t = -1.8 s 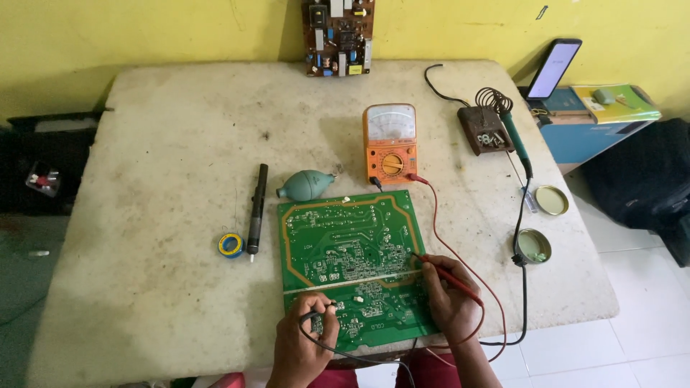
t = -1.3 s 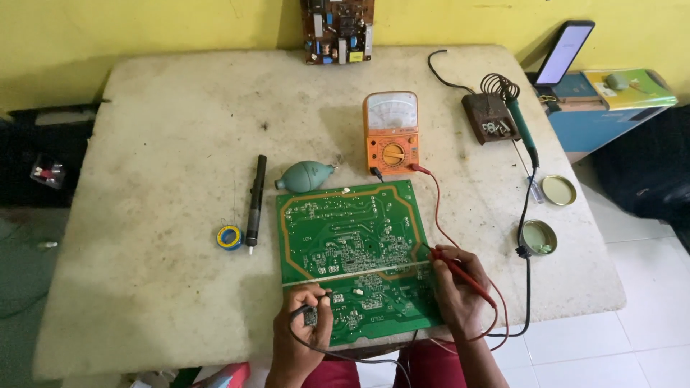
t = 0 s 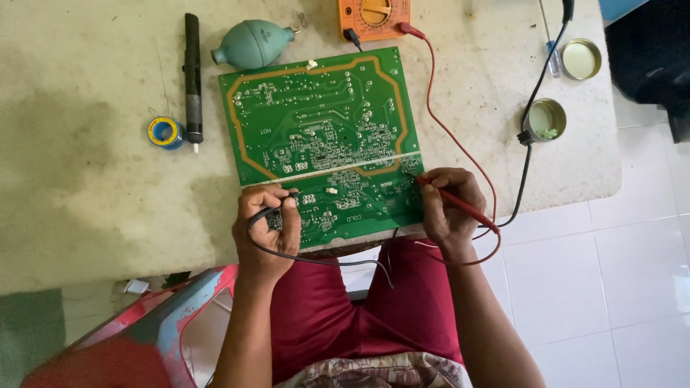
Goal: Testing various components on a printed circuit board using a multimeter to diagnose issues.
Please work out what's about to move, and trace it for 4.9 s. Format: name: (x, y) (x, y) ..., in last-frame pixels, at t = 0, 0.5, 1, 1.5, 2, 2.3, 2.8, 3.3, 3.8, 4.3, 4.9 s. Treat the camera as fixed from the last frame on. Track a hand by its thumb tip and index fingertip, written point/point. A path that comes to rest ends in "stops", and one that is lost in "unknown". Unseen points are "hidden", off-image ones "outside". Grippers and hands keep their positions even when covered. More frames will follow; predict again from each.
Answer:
black multimeter probe: (274, 206) (286, 206) (346, 195) (349, 197) (352, 199) (351, 201) (353, 198) (352, 198) (352, 196) (334, 199) (333, 189)
left hand: (286, 196)/(275, 207) (302, 203)/(287, 208) (363, 193)/(348, 198) (365, 197)/(352, 202) (366, 200)/(354, 204) (364, 203)/(354, 205) (366, 199)/(355, 205) (365, 199)/(354, 203) (365, 199)/(355, 201) (348, 197)/(335, 204) (349, 187)/(338, 191)

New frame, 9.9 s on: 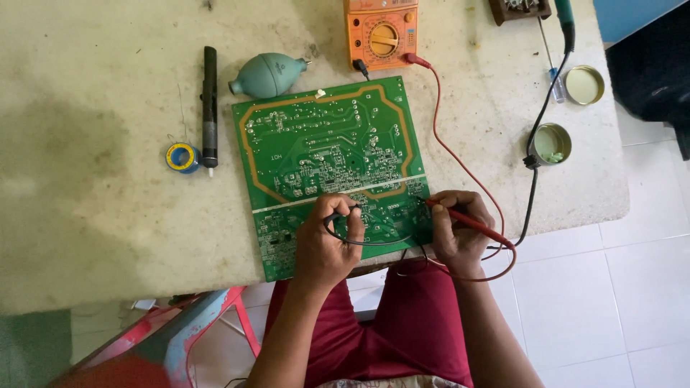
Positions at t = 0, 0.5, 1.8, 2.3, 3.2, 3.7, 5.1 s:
black multimeter probe: (342, 212) (342, 212) (369, 222) stops
left hand: (355, 213)/(346, 218) (356, 212)/(346, 217) (382, 227)/(376, 231) (383, 225)/(377, 228) (382, 223)/(375, 228) (382, 223)/(375, 228) (382, 224)/(379, 218)
right hand: (435, 204)/(443, 204) (434, 205)/(442, 204) (435, 205)/(442, 203) (436, 205)/(443, 203) (433, 213)/(440, 210) (427, 219)/(434, 216) (430, 217)/(432, 218)

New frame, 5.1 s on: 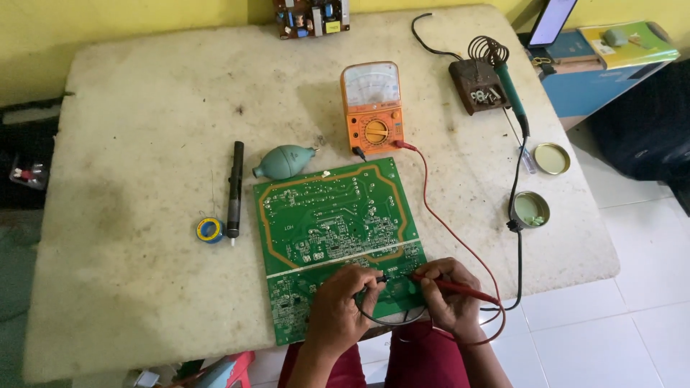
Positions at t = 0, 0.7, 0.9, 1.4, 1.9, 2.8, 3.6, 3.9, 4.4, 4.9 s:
black multimeter probe: (371, 285) (370, 285) (370, 285) (372, 284) (359, 280) (371, 280) (376, 278) (385, 280) stops
left hand: (381, 285)/(378, 279) (380, 285)/(377, 280) (381, 286)/(376, 282) (382, 285)/(375, 290) (373, 283)/(363, 287) (380, 284)/(374, 286) (384, 284)/(387, 274) (391, 288)/(394, 273) stops
right hand: (426, 278)/(428, 279) (426, 277)/(427, 280) (427, 278)/(428, 280) (420, 279)/(428, 278) (422, 279)/(429, 279) (434, 277)/(441, 276) stops

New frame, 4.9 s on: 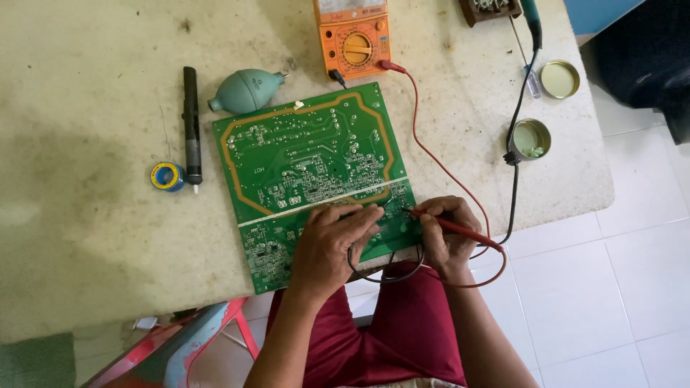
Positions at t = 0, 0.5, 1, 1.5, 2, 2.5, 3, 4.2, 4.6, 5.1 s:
red multimeter probe: (456, 228) (456, 228) (456, 228) (456, 228) (456, 228) (463, 225) (460, 225) (461, 225) (469, 211) (446, 140)
right hand: (421, 214)/(428, 212) (422, 214)/(428, 212) (423, 215)/(429, 212) (422, 215)/(428, 212) (422, 215)/(429, 213) (431, 212)/(435, 210) (428, 211)/(433, 209) (427, 211)/(432, 209) (438, 194)/(441, 195) (418, 127)/(424, 122)

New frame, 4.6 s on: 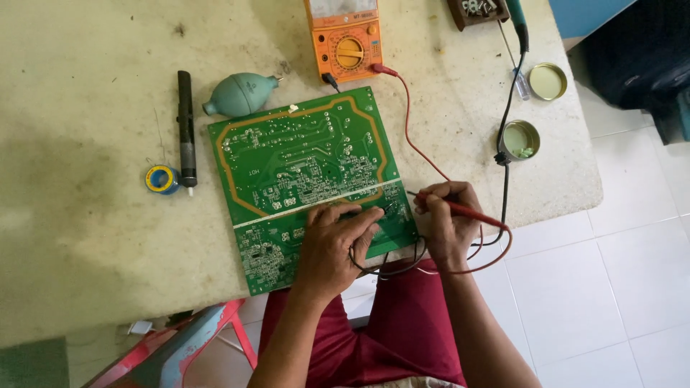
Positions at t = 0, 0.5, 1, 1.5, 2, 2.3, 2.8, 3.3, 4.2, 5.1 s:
red multimeter probe: (461, 210) (438, 141) (412, 105) stops
right hand: (430, 195)/(434, 195) (410, 128)/(416, 124) (387, 94)/(394, 92) (388, 96)/(392, 98) stops

